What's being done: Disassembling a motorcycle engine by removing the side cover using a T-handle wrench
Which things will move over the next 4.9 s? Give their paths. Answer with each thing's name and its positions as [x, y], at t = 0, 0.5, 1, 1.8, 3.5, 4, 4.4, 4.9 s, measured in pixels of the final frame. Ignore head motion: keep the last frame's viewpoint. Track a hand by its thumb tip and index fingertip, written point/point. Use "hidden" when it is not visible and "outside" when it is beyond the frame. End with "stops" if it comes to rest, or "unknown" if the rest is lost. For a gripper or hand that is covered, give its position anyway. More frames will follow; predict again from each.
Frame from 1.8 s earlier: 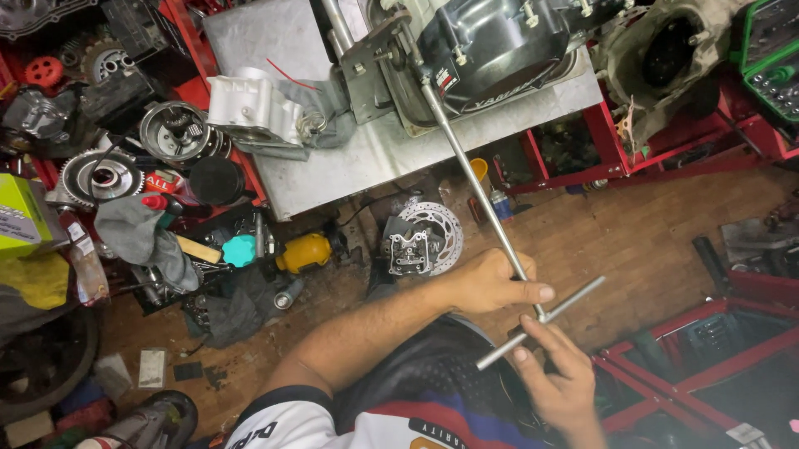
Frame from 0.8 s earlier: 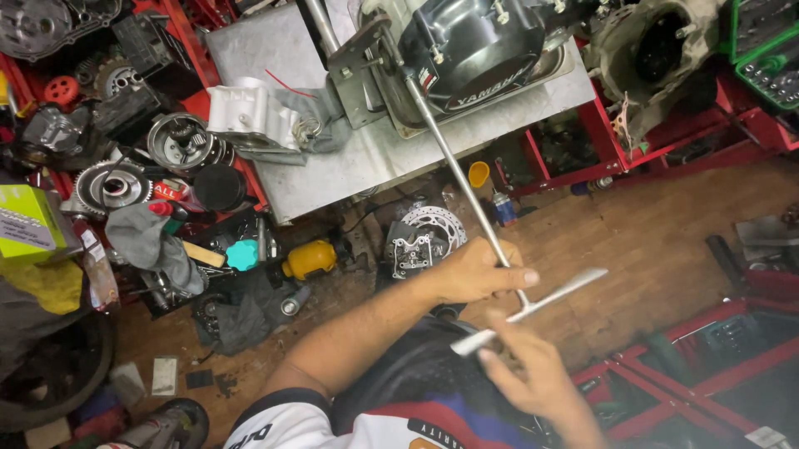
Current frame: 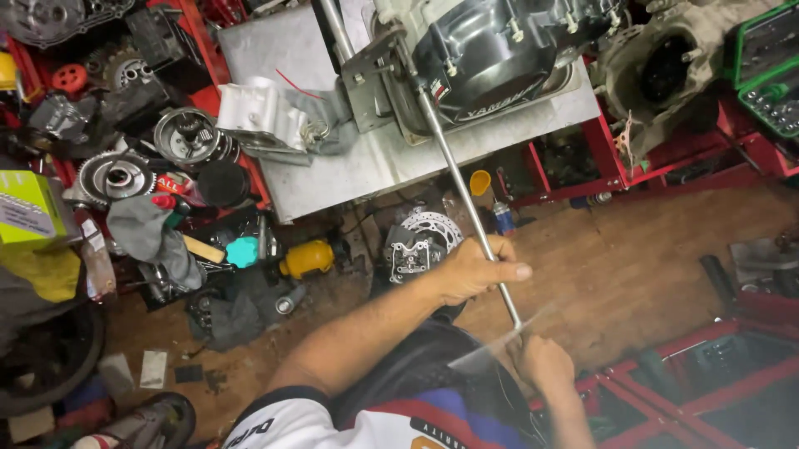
steel T-handle wrench: [472, 212] [479, 209] [472, 203] [559, 305] [695, 342] stops
left hand: [528, 272]/[508, 271] [523, 258]/[505, 266] [508, 228]/[497, 243] [567, 339]/[557, 344] unknown
right hand: [508, 337]/[525, 350] [517, 343]/[525, 334] [527, 328]/[531, 309] [584, 405]/[585, 369] [679, 370]/[668, 372] [692, 341]/[683, 327] [612, 324]/[606, 333] [542, 209]/[536, 200]

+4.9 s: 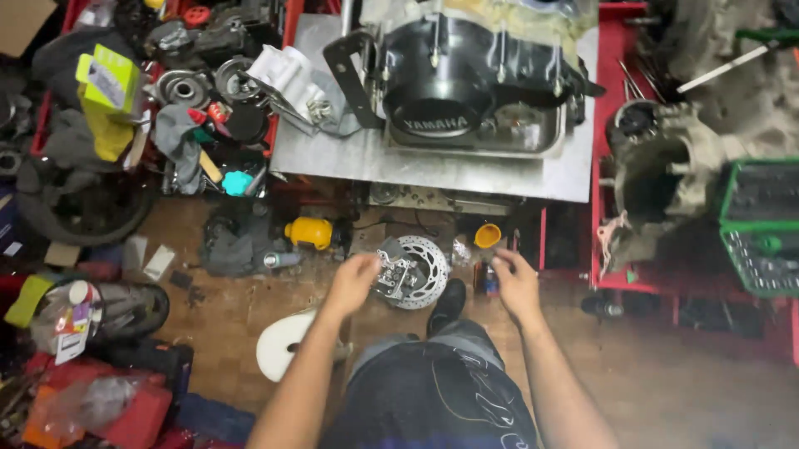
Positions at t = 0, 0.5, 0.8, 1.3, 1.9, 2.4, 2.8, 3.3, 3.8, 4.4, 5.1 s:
small black bracket: [587, 87] [587, 87] [587, 87] [587, 87] [587, 87] [587, 87] [594, 84] [603, 90] [582, 181] [319, 139] [314, 125]
bunch of silver bolts: hidden hidden hidden hidden [377, 130] [387, 133] [357, 107] [386, 94] [362, 180] [300, 160] [295, 130]
left hand: [379, 264]/[378, 261] [434, 148]/[420, 133] [438, 152]/[435, 157] [376, 110]/[381, 117] [386, 132]/[392, 131] [400, 139]/[404, 138] [377, 102]/[361, 115] [398, 88]/[401, 97] [354, 195]/[363, 195] [301, 159]/[306, 156] [292, 140]/[297, 130]
right hand: [493, 260]/[495, 251] [452, 145]/[437, 158] [444, 150]/[441, 163] [478, 157]/[479, 156] [500, 154]/[493, 156] [585, 102]/[570, 117] [585, 104]/[601, 71] [595, 106]/[605, 86] [570, 194]/[578, 181] [325, 152]/[341, 142] [316, 139]/[319, 130]

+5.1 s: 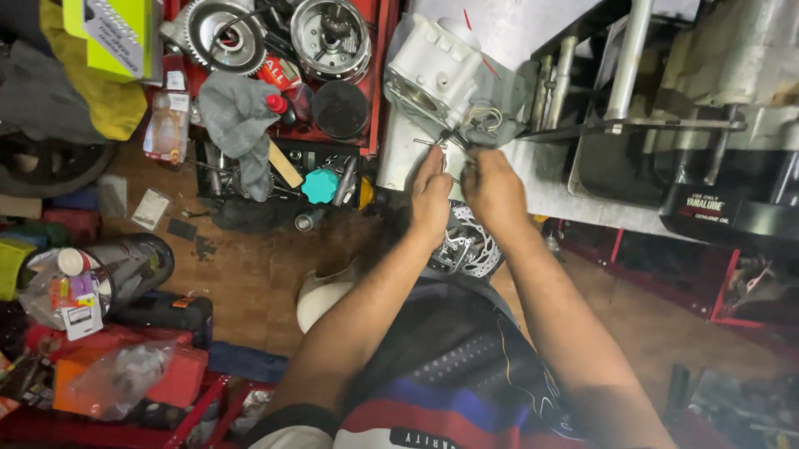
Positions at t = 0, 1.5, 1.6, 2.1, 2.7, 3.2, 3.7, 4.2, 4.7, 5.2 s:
small black bracket: [459, 142] hidden hidden [476, 155] stops
long silver bolt: hidden hidden outside [678, 252] [516, 214] [488, 187] [494, 192] [457, 195] hidden hidden
left hand: [447, 176]/[438, 149] outside outside [760, 337]/[760, 322] [463, 181]/[454, 166] [468, 201]/[449, 176] [503, 203]/[471, 183] [459, 199]/[454, 188] [473, 194]/[474, 178] [572, 211]/[566, 192]
right hand: [471, 171]/[472, 155] outside outside outside [540, 233]/[548, 236] [539, 235]/[542, 222] [608, 299]/[608, 287] [632, 304]/[632, 294] [617, 297]/[619, 287] outside

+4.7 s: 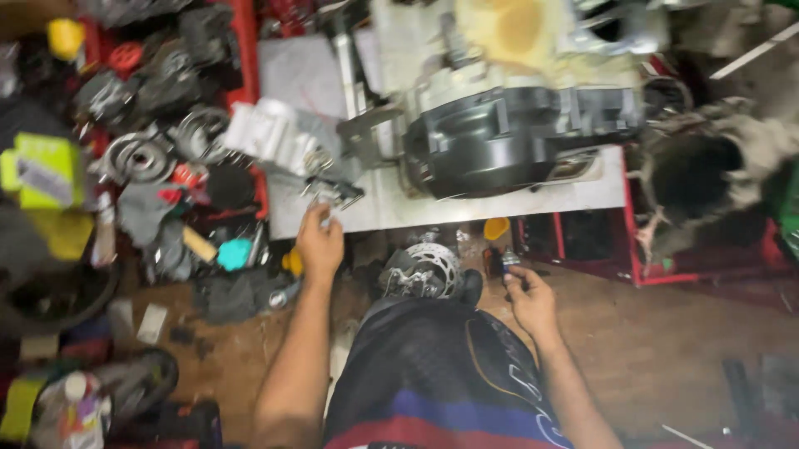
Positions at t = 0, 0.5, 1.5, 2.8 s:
black Yamaha engine side cover: [506, 140] [506, 140] [520, 140] [499, 236]
left hand: [334, 219]/[327, 205] [381, 205]/[374, 192] [416, 166]/[427, 142] [416, 236]/[439, 216]
right hand: [505, 279]/[507, 269] [626, 185]/[629, 172] [650, 112]/[643, 136] [599, 230]/[600, 209]

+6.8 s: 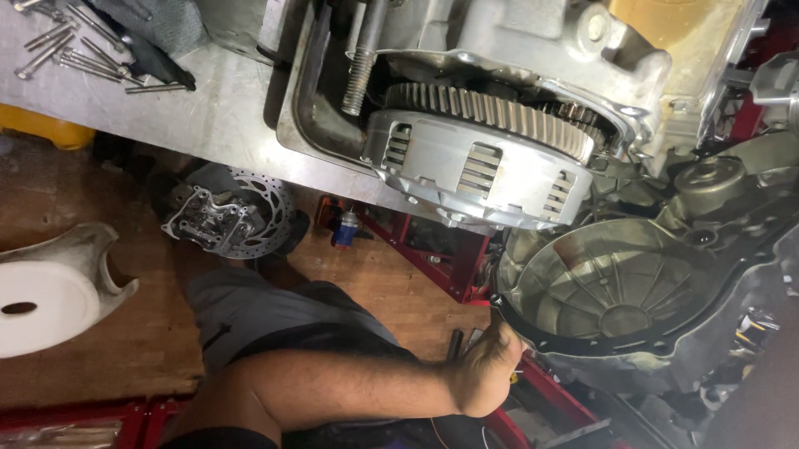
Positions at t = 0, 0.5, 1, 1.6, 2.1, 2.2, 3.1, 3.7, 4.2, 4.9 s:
black Yamaha engine side cover: [649, 274] [612, 271] [538, 294] [519, 332] [422, 404] outside [399, 445] outside outside outside
left hand: [507, 334]/[511, 362] [488, 327]/[501, 323] [423, 339]/[432, 290] [377, 309]/[387, 261] outside/[284, 377] outside outside outside/[365, 439] [366, 442]/[371, 401] outside

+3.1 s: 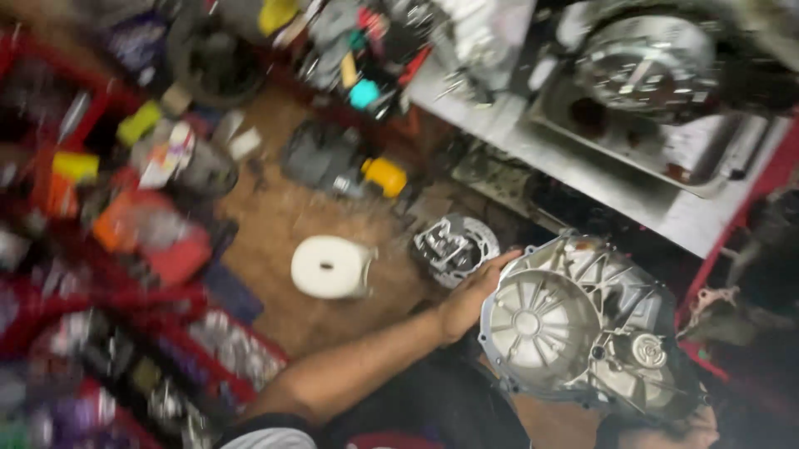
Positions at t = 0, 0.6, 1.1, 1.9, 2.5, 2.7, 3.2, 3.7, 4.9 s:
black Yamaha engine side cover: [584, 327] [624, 355] [618, 359] [391, 261] [236, 219] [243, 201] [296, 139] [324, 139] hidden
left hand: [498, 269]/[520, 253] [554, 306]/[561, 280] [555, 308]/[566, 295] [309, 249]/[333, 235] [174, 238]/[193, 229] [193, 229]/[206, 225] [267, 153]/[278, 162] [299, 150]/[313, 159] unknown

